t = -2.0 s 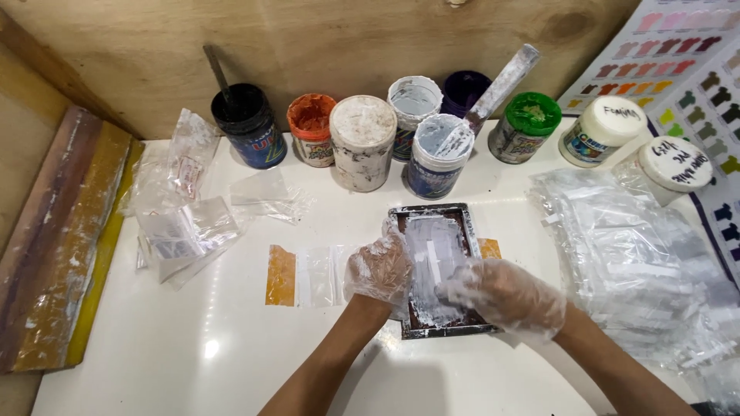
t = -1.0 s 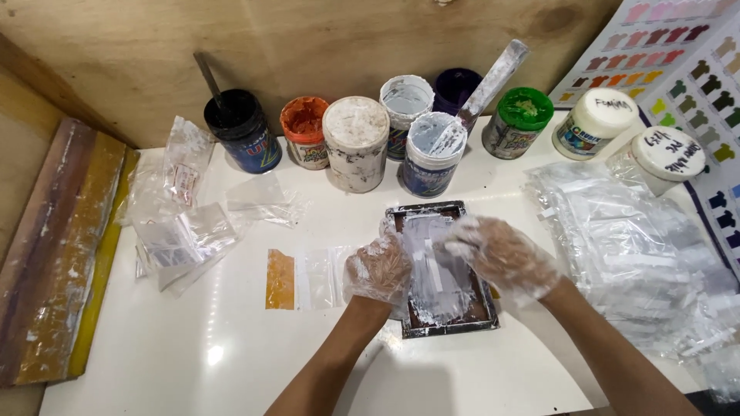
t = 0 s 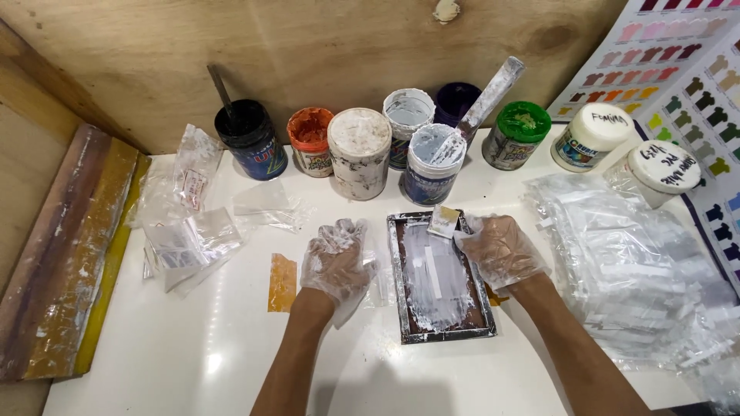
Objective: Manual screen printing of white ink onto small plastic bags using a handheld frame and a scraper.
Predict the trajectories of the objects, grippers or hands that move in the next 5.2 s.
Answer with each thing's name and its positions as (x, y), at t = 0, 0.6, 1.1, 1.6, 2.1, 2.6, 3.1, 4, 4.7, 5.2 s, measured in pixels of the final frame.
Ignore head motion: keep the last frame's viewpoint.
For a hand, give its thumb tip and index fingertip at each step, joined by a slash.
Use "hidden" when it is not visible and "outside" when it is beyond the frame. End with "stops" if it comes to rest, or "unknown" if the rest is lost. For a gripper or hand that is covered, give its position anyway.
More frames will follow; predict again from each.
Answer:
small dark screen-printing frame: (441, 276) (470, 257) (522, 260) (415, 386) (412, 371) stops
small ink-covered squeegee: (443, 221) (477, 202) (526, 174) (361, 341) (356, 348) stops
strip of small clear plastic bags: (376, 281) (376, 281) (376, 281) (376, 281) (376, 281) (376, 281) (376, 281) (376, 281) (397, 278) (391, 246)
left hand: (375, 266)/(355, 232) (368, 277)/(364, 233) (362, 258)/(360, 225) (316, 237)/(328, 207) (346, 243)/(347, 228) (358, 255)/(345, 251) (348, 263)/(340, 252) (355, 265)/(340, 255) (364, 272)/(344, 258) (364, 214)/(366, 221)
right hand: (468, 244)/(466, 246) (512, 211)/(515, 210) (593, 174)/(554, 172) (383, 326)/(377, 326) (381, 325)/(374, 312) (397, 238)/(388, 237) (431, 168)/(429, 186) (463, 136)/(448, 142) (446, 152)/(445, 161) (428, 247)/(412, 265)

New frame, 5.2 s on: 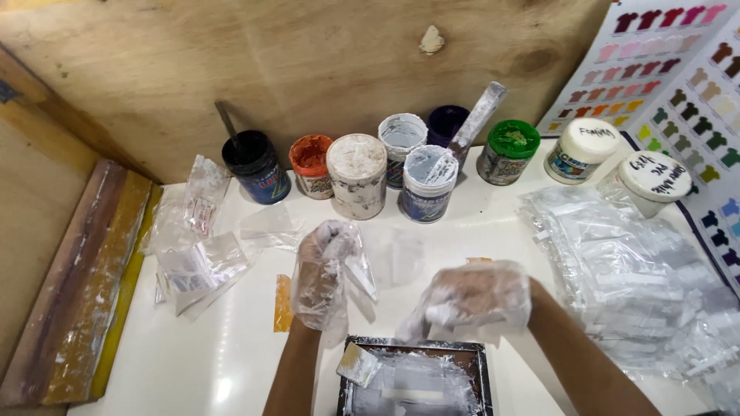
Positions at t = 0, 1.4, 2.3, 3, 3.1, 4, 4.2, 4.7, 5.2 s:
strip of small clear plastic bags: (376, 263) (560, 242) (619, 259) (612, 269) stops
open jar of white ink with blue label: (428, 185) (428, 185) (428, 185) (428, 185) (428, 185) (428, 185) (428, 185) (428, 185) (404, 220)
long ink-covered spatula: (467, 133) (467, 133) (467, 133) (467, 133) (467, 133) (467, 133) (467, 133) (467, 133) (435, 162)
left hand: (359, 233)/(361, 239) (527, 250)/(530, 255) (633, 290)/(593, 284) (640, 283)/(606, 263) (629, 280)/(600, 260) (298, 225)/(316, 256) (303, 222)/(323, 246) (337, 233)/(347, 238) (379, 262)/(349, 219)
right hand: (420, 262)/(407, 280) (603, 124)/(579, 134) (601, 176)/(602, 159) (652, 117)/(623, 142) (663, 90)/(622, 143) (400, 349)/(394, 329) (412, 338)/(414, 351) (400, 208)/(467, 146) (426, 208)/(397, 196)

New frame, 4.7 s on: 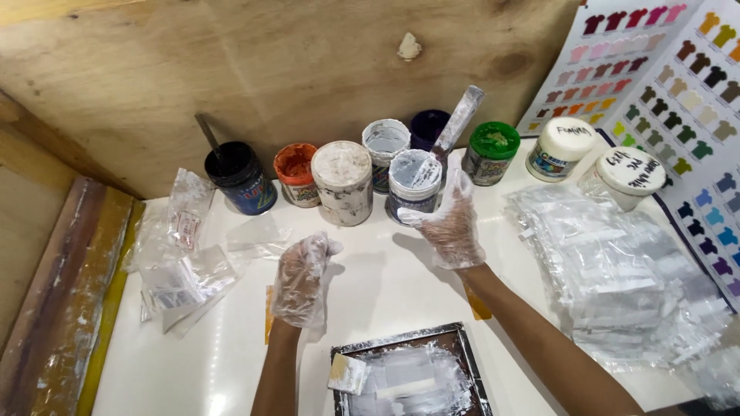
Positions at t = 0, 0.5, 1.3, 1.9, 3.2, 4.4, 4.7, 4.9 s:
small dark screen-printing frame: (408, 379) (408, 379) (408, 376) (386, 278) stops
open jar of white ink with blue label: (413, 187) (397, 223) (323, 241) (304, 238) (333, 269) (319, 268) (315, 266) (312, 264)
long ink-covered spatula: (449, 135) (425, 165) (317, 177) (287, 171) (401, 287) (400, 261) (401, 256) (405, 246)
left hand: (331, 238)/(340, 243) (373, 266)/(342, 224) (329, 243)/(323, 216) (363, 262)/(316, 215) (344, 274)/(297, 239) (351, 273)/(288, 229) (346, 273)/(282, 230) (345, 272)/(280, 230)
right hand: (392, 211)/(456, 147) (418, 209)/(389, 199) (396, 342)/(394, 333) (407, 241)/(386, 240) (389, 297)/(373, 267) (380, 249)/(380, 245) (393, 241)/(404, 232) (404, 219)/(417, 219)

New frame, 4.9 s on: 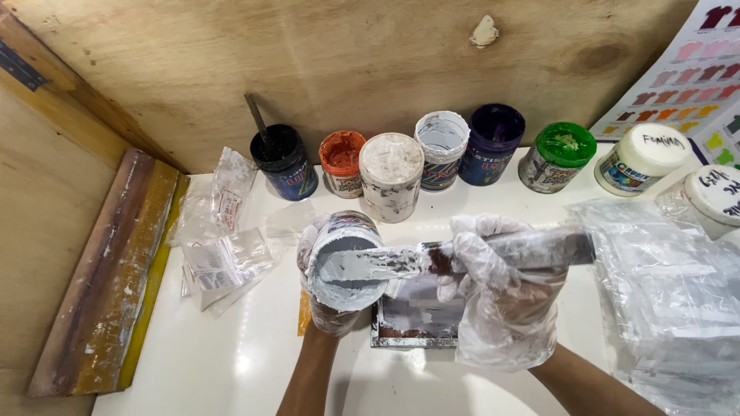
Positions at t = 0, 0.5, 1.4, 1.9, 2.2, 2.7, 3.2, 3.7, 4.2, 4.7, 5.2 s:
open jar of white ink with blue label: (346, 262) (348, 258) (348, 252) (327, 243) (331, 241) (341, 239) (342, 237) (345, 237) (344, 236) (343, 236) (361, 247)
long ink-covered spatula: (451, 259) (458, 251) (516, 228) (526, 225) (520, 236) (481, 249) (474, 248) (475, 250) (490, 247) (516, 233) (584, 207)
left hand: (383, 280)/(319, 231) (382, 272)/(318, 228) (385, 262)/(321, 220) (376, 257)/(311, 215) (379, 254)/(313, 213) (382, 252)/(316, 211) (383, 252)/(317, 213) (384, 251)/(319, 212) (382, 249)/(316, 211) (380, 251)/(313, 216) (388, 260)/(324, 226)
right hand: (458, 235)/(472, 236) (470, 223)/(490, 227) (557, 189)/(576, 195) (553, 192)/(553, 197) (536, 190)/(535, 196) (491, 212)/(491, 221) (490, 214)/(485, 224) (490, 219)/(494, 227) (505, 217)/(512, 221) (530, 197)/(539, 205) (658, 174)/(637, 190)

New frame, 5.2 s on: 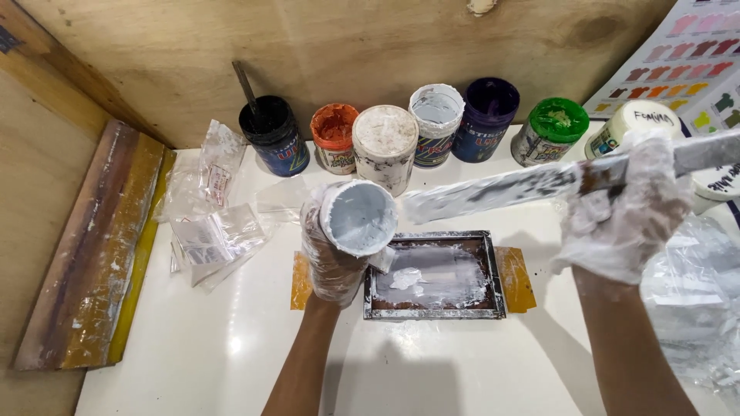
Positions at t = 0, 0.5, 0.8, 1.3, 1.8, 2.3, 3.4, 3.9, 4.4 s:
open jar of white ink with blue label: (356, 221) (362, 239) (364, 245) (347, 243) (337, 236) (310, 224) (317, 214) stops
long ink-covered spatula: (578, 179) (440, 280) (438, 272) (435, 250) (460, 226) (536, 215) (485, 302) (489, 243) (507, 244)
left hand: (383, 234)/(318, 198) (378, 244)/(316, 218) (357, 259)/(296, 224) (302, 260)/(276, 216) (283, 251)/(295, 215) (352, 218)/(276, 213) (355, 227)/(288, 209) (369, 221)/(299, 204) (370, 224)/(298, 202)
right hand: (653, 144)/(631, 161) (428, 294)/(432, 272) (425, 279)/(435, 259) (457, 238)/(471, 240) (486, 206)/(494, 195) (557, 229)/(557, 209) (461, 272)/(470, 273) (502, 230)/(513, 234) (533, 235)/(547, 234)

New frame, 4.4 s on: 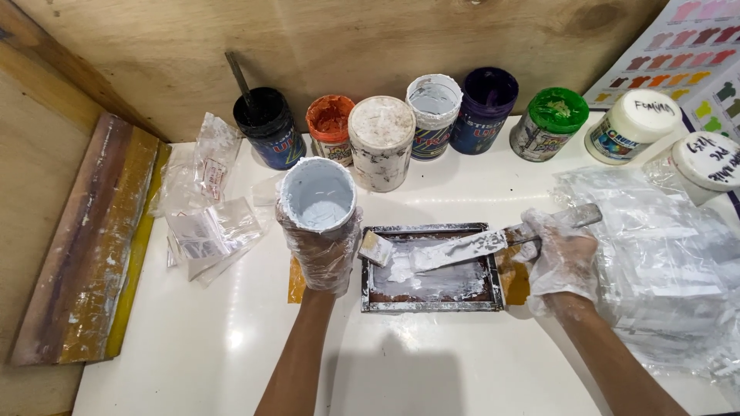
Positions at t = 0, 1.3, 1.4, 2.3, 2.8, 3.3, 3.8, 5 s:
open jar of white ink with blue label: (318, 208) (334, 198) (333, 197) (346, 200) (369, 209) (374, 206) (462, 155) (479, 156)
long ink-covered spatula: (509, 237) (455, 313) (459, 315) (577, 224) (415, 163) (414, 157) (530, 105) (544, 117)
left hand: (370, 217)/(297, 196) (368, 217)/(298, 186) (367, 216)/(296, 186) (374, 221)/(307, 191) (394, 232)/(331, 191) (400, 237)/(345, 189) (361, 215)/(329, 183) (261, 206)/(259, 187)
right hand: (535, 228)/(549, 227) (473, 352)/(470, 332) (487, 365)/(477, 332) (601, 249)/(643, 221) (455, 165)/(466, 117) (408, 214)/(404, 202) (455, 176)/(468, 161) (559, 171)/(575, 135)

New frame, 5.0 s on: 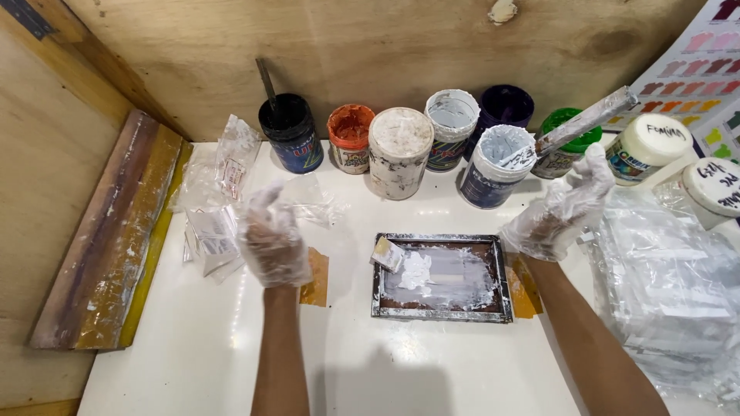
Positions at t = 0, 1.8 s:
left hand: (281, 206)/(280, 187) (261, 213)/(268, 203)
right hand: (574, 185)/(590, 152) (408, 249)/(393, 243)

